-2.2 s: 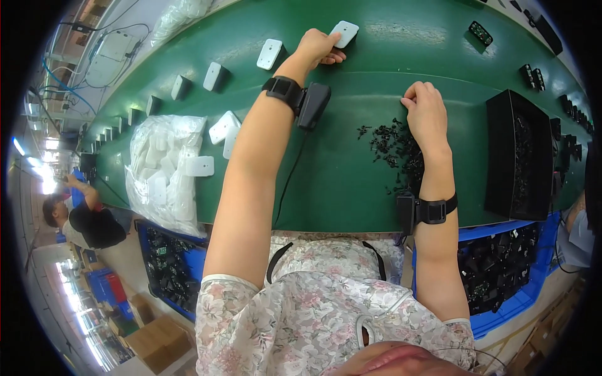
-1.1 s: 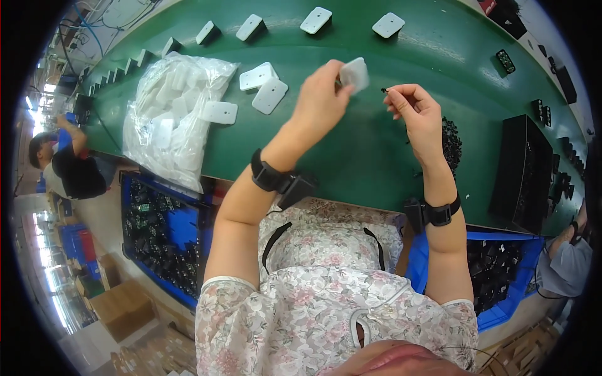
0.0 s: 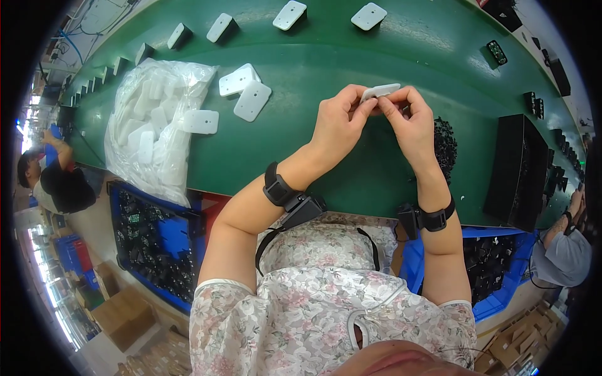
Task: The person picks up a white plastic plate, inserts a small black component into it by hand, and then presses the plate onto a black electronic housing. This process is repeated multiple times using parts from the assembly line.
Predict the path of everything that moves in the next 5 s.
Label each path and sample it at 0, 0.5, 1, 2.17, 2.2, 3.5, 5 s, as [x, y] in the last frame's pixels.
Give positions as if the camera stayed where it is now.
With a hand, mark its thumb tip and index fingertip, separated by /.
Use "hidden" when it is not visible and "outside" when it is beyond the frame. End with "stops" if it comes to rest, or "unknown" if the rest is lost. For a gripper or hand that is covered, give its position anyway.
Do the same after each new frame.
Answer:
white plastic plate: [380, 92] [383, 107] [382, 102] [341, 97] [341, 97] hidden [403, 35]
black electronic housing: [496, 53] [496, 53] [496, 53] [496, 53] [461, 48] [354, 106] hidden
left hand: [371, 98]/[373, 96] [373, 103]/[377, 98] [359, 90]/[361, 87] [346, 121]/[335, 77] [345, 120]/[335, 77] [332, 97]/[357, 83] [395, 35]/[388, 37]
right hand: [382, 98]/[386, 99] [383, 107]/[391, 99] [396, 103]/[399, 92] [476, 53]/[464, 27] [474, 55]/[462, 28] [375, 110]/[370, 86] [470, 82]/[472, 64]

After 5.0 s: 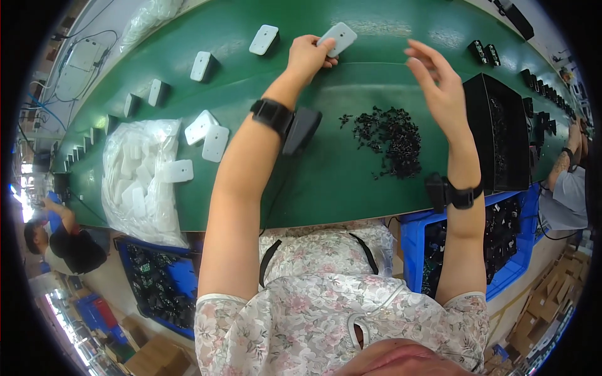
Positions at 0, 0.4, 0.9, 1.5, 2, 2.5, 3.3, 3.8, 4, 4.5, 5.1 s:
white plastic plate: [338, 39] [329, 32] [310, 35] stops
black electronic housing: hidden [335, 39] [313, 44] stops
white plastic plate: [215, 143] [215, 143] [215, 143] [198, 138] [294, 116] [295, 118] [298, 112] [302, 108] [295, 112] [306, 119] [280, 138]
small black component: hidden hidden hidden hidden [314, 109] [311, 110] [306, 112] hidden hidden hidden [279, 136]
left hand: [333, 41]/[328, 44] [325, 33]/[315, 49] [295, 132]/[277, 120] [218, 137]/[215, 134] [307, 123]/[297, 90] [301, 118]/[304, 115] [296, 116]/[295, 103] [300, 118]/[296, 115] [291, 121]/[286, 116] [292, 122]/[291, 113] [272, 122]/[268, 114]
right hand: [411, 62]/[409, 42] [405, 161]/[419, 126] [408, 132]/[410, 126] [414, 117]/[415, 113] [322, 107]/[315, 99] [310, 108]/[309, 98] [316, 114]/[322, 113] [312, 116]/[318, 116] [301, 121]/[311, 119] [303, 123]/[317, 118] [441, 24]/[460, 20]

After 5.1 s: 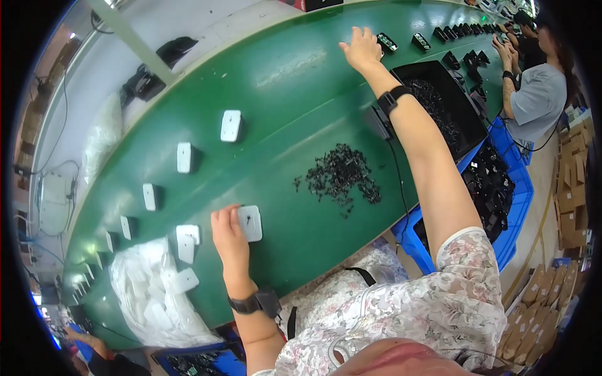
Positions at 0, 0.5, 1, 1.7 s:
white plastic plate: [248, 224] [247, 222] [255, 209] hidden
black electronic housing: [376, 49] [331, 95] [253, 186] [254, 212]
small black component: [248, 221] [248, 220] [257, 208] hidden
left hand: [237, 212]/[232, 207] [258, 229]/[235, 208] [249, 217]/[234, 196] [238, 225]/[242, 206]
right hand: [334, 43]/[348, 28] [339, 53]/[346, 42] [265, 184]/[253, 161] [267, 206]/[253, 191]

